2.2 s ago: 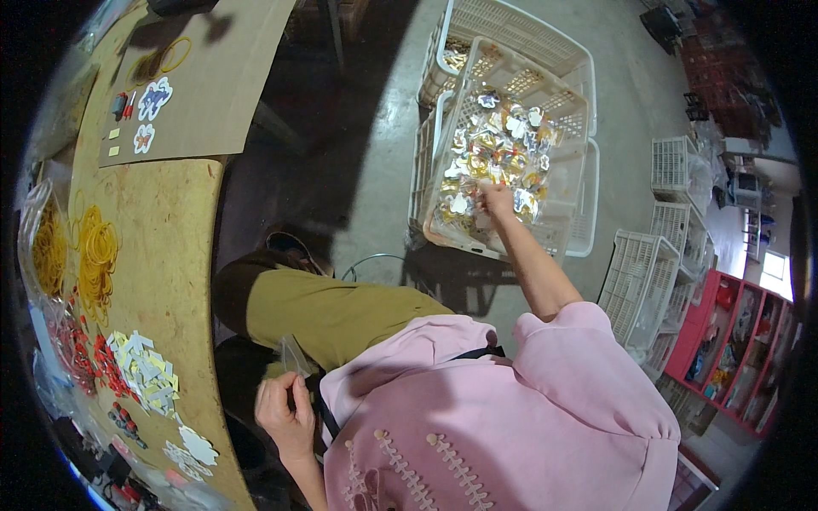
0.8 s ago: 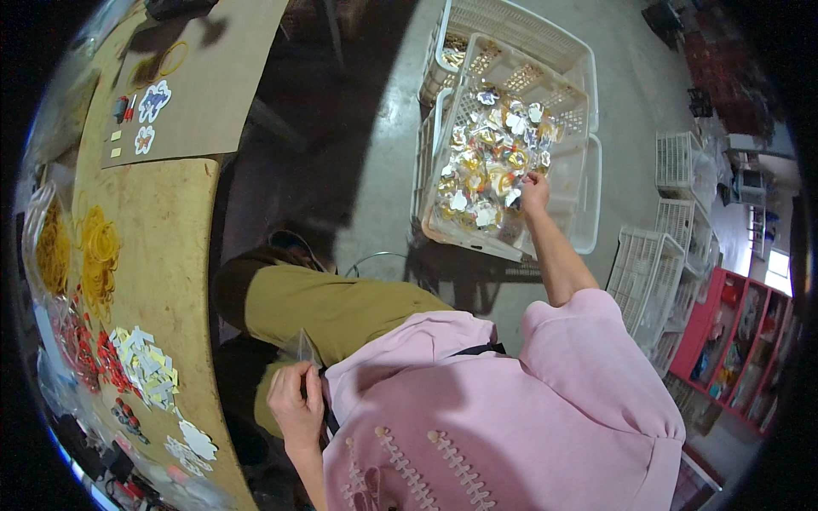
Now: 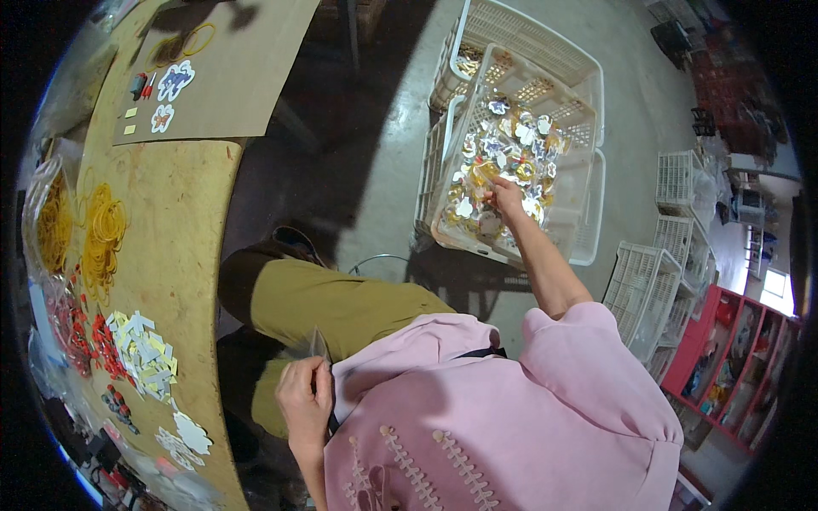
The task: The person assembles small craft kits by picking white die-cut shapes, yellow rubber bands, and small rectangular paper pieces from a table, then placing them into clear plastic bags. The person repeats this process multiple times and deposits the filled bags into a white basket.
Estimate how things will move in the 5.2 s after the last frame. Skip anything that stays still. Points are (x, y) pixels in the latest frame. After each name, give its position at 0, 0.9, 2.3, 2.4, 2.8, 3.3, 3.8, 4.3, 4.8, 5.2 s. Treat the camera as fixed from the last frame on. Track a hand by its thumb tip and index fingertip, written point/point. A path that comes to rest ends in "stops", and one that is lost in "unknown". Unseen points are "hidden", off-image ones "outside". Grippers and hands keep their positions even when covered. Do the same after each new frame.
small clear plastic bag: (316, 346) (325, 375) (261, 415) (255, 415) (255, 435) (255, 435) (260, 432) (258, 427) (274, 427) (274, 424)
large white die-cut shape: hidden hidden (191, 426) (192, 439) (248, 444) (260, 438) (266, 435) hidden hidden hidden
left hand: (322, 365)/(318, 364) (336, 398)/(327, 392) (206, 438)/(196, 440) (208, 450)/(198, 453) (254, 448)/(244, 453) (262, 457)/(251, 460) (271, 453)/(258, 453) (280, 448)/(268, 447) (242, 455)/(229, 455) (208, 448)/(196, 447)
right hand: (493, 186)/(489, 176) (354, 386)/(329, 385) (289, 414)/(267, 425) (286, 415)/(262, 424) (289, 432)/(267, 434) (291, 434)/(272, 434) (298, 434)/(279, 435) (300, 439)/(280, 440) (303, 430)/(280, 435) (301, 428)/(281, 432)

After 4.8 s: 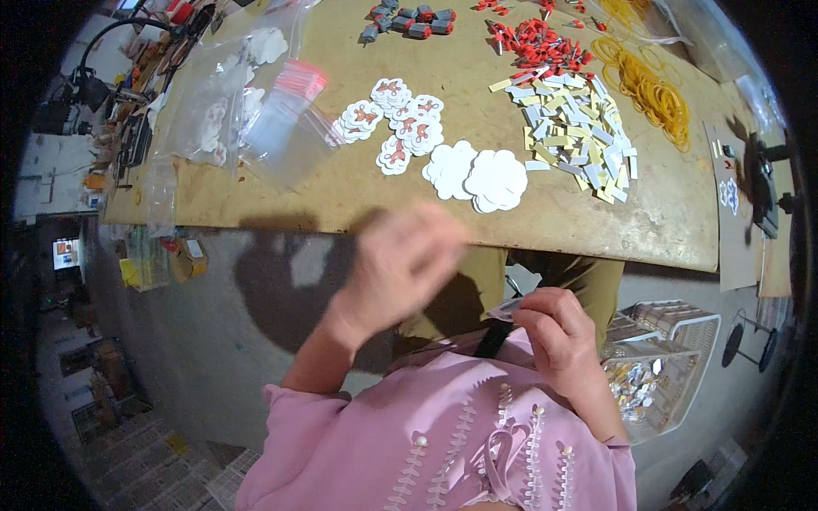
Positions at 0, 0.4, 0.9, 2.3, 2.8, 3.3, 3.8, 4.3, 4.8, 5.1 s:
small clear plastic bag: (514, 300) (512, 298) (511, 301) (498, 309) (512, 291) (515, 303) (530, 299) (532, 300) (539, 291) (553, 284)
small printed die-cut shape: (394, 155) (394, 155) (393, 163) (396, 164) (354, 147) (522, 304) hidden hidden hidden hidden
yellow rectangular paper pieces: hidden hidden hidden hidden hidden hidden hidden (542, 220) (544, 228) (555, 285)
left hand: (450, 251)/(456, 236) (398, 173)/(394, 152) (392, 176)/(394, 161) (378, 164)/(391, 155) (351, 150)/(355, 141) (501, 310)/(515, 297) (519, 220)/(543, 180) (510, 225)/(531, 203) (534, 233)/(546, 218) (542, 287)/(553, 275)
right hand: (523, 335)/(518, 314) (522, 332)/(519, 313) (518, 336)/(515, 317) (511, 338)/(507, 319) (519, 331)/(519, 307) (518, 334)/(524, 315) (532, 336)/(533, 315) (536, 332)/(537, 313) (544, 324)/(546, 302) (547, 315)/(555, 294)

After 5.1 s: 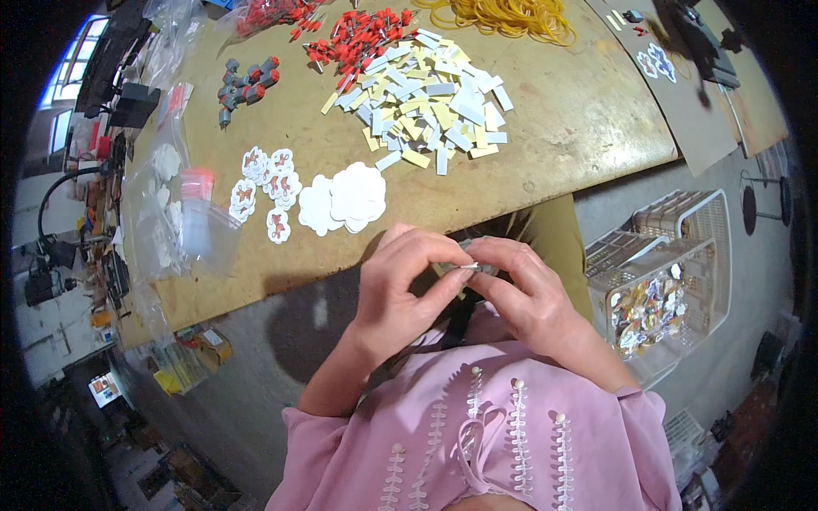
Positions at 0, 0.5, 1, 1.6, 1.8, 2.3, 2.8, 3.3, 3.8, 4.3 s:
small clear plastic bag: (473, 263) (464, 258) (468, 276) (479, 261) (469, 261) (477, 262) (487, 259) (487, 268) (503, 258) (498, 256)
small gray and red motor: hidden hidden (257, 98) (464, 264) hidden hidden hidden hidden hidden hidden
small red pins: hidden hidden hidden hidden hidden (305, 71) (485, 251) hidden hidden hidden
small bunch of yellow rubber bands: hidden hidden hidden hidden hidden hidden hidden hidden (500, 17) outside
left hand: (459, 271)/(459, 257) (452, 302)/(453, 284) (261, 102)/(256, 87) (443, 270)/(460, 254) (395, 214)/(399, 193) (309, 74)/(301, 60) (462, 260)/(478, 240) (465, 37)/(477, 25) (506, 12)/(499, 5) outside
right hand: (481, 296)/(476, 273) (477, 314)/(469, 291) (494, 301)/(483, 283) (480, 298)/(468, 274) (484, 302)/(475, 280) (500, 297)/(489, 279) (497, 292)/(491, 269) (506, 300)/(502, 282) (516, 292)/(515, 277) (512, 289)/(510, 277)

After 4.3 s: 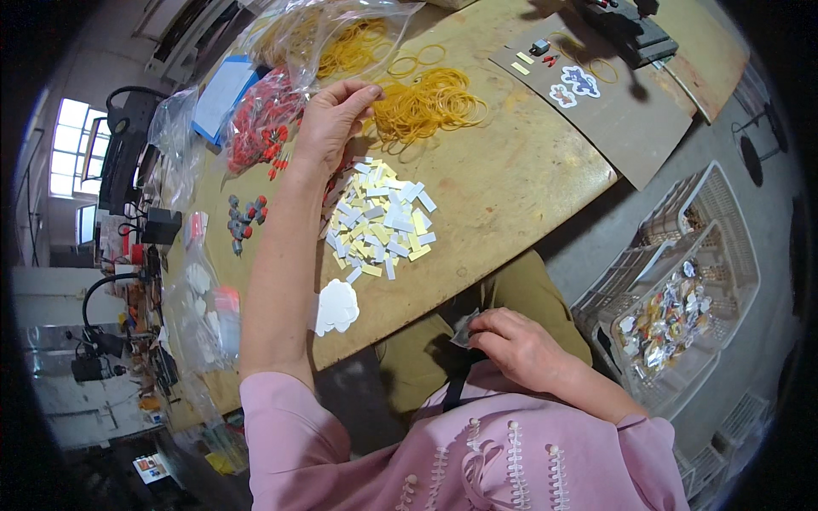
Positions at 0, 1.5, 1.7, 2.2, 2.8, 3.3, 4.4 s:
small clear plastic bag: (465, 328) (464, 333) (462, 332) (464, 333) (464, 333) (462, 336) (446, 338)
small bunch of yellow rubber bands: (385, 106) (456, 246) (450, 236) (425, 163) (421, 167) (380, 175) (436, 351)
left hand: (373, 88)/(376, 88) (438, 242)/(449, 244) (441, 247)/(445, 237) (422, 172)/(413, 160) (418, 171)/(414, 160) (369, 185)/(371, 166) (417, 344)/(412, 329)
right hand: (483, 353)/(479, 344) (482, 358)/(475, 348) (481, 358)/(474, 347) (483, 359)/(477, 348) (483, 360)/(477, 349) (483, 359)/(472, 350) (452, 371)/(431, 358)

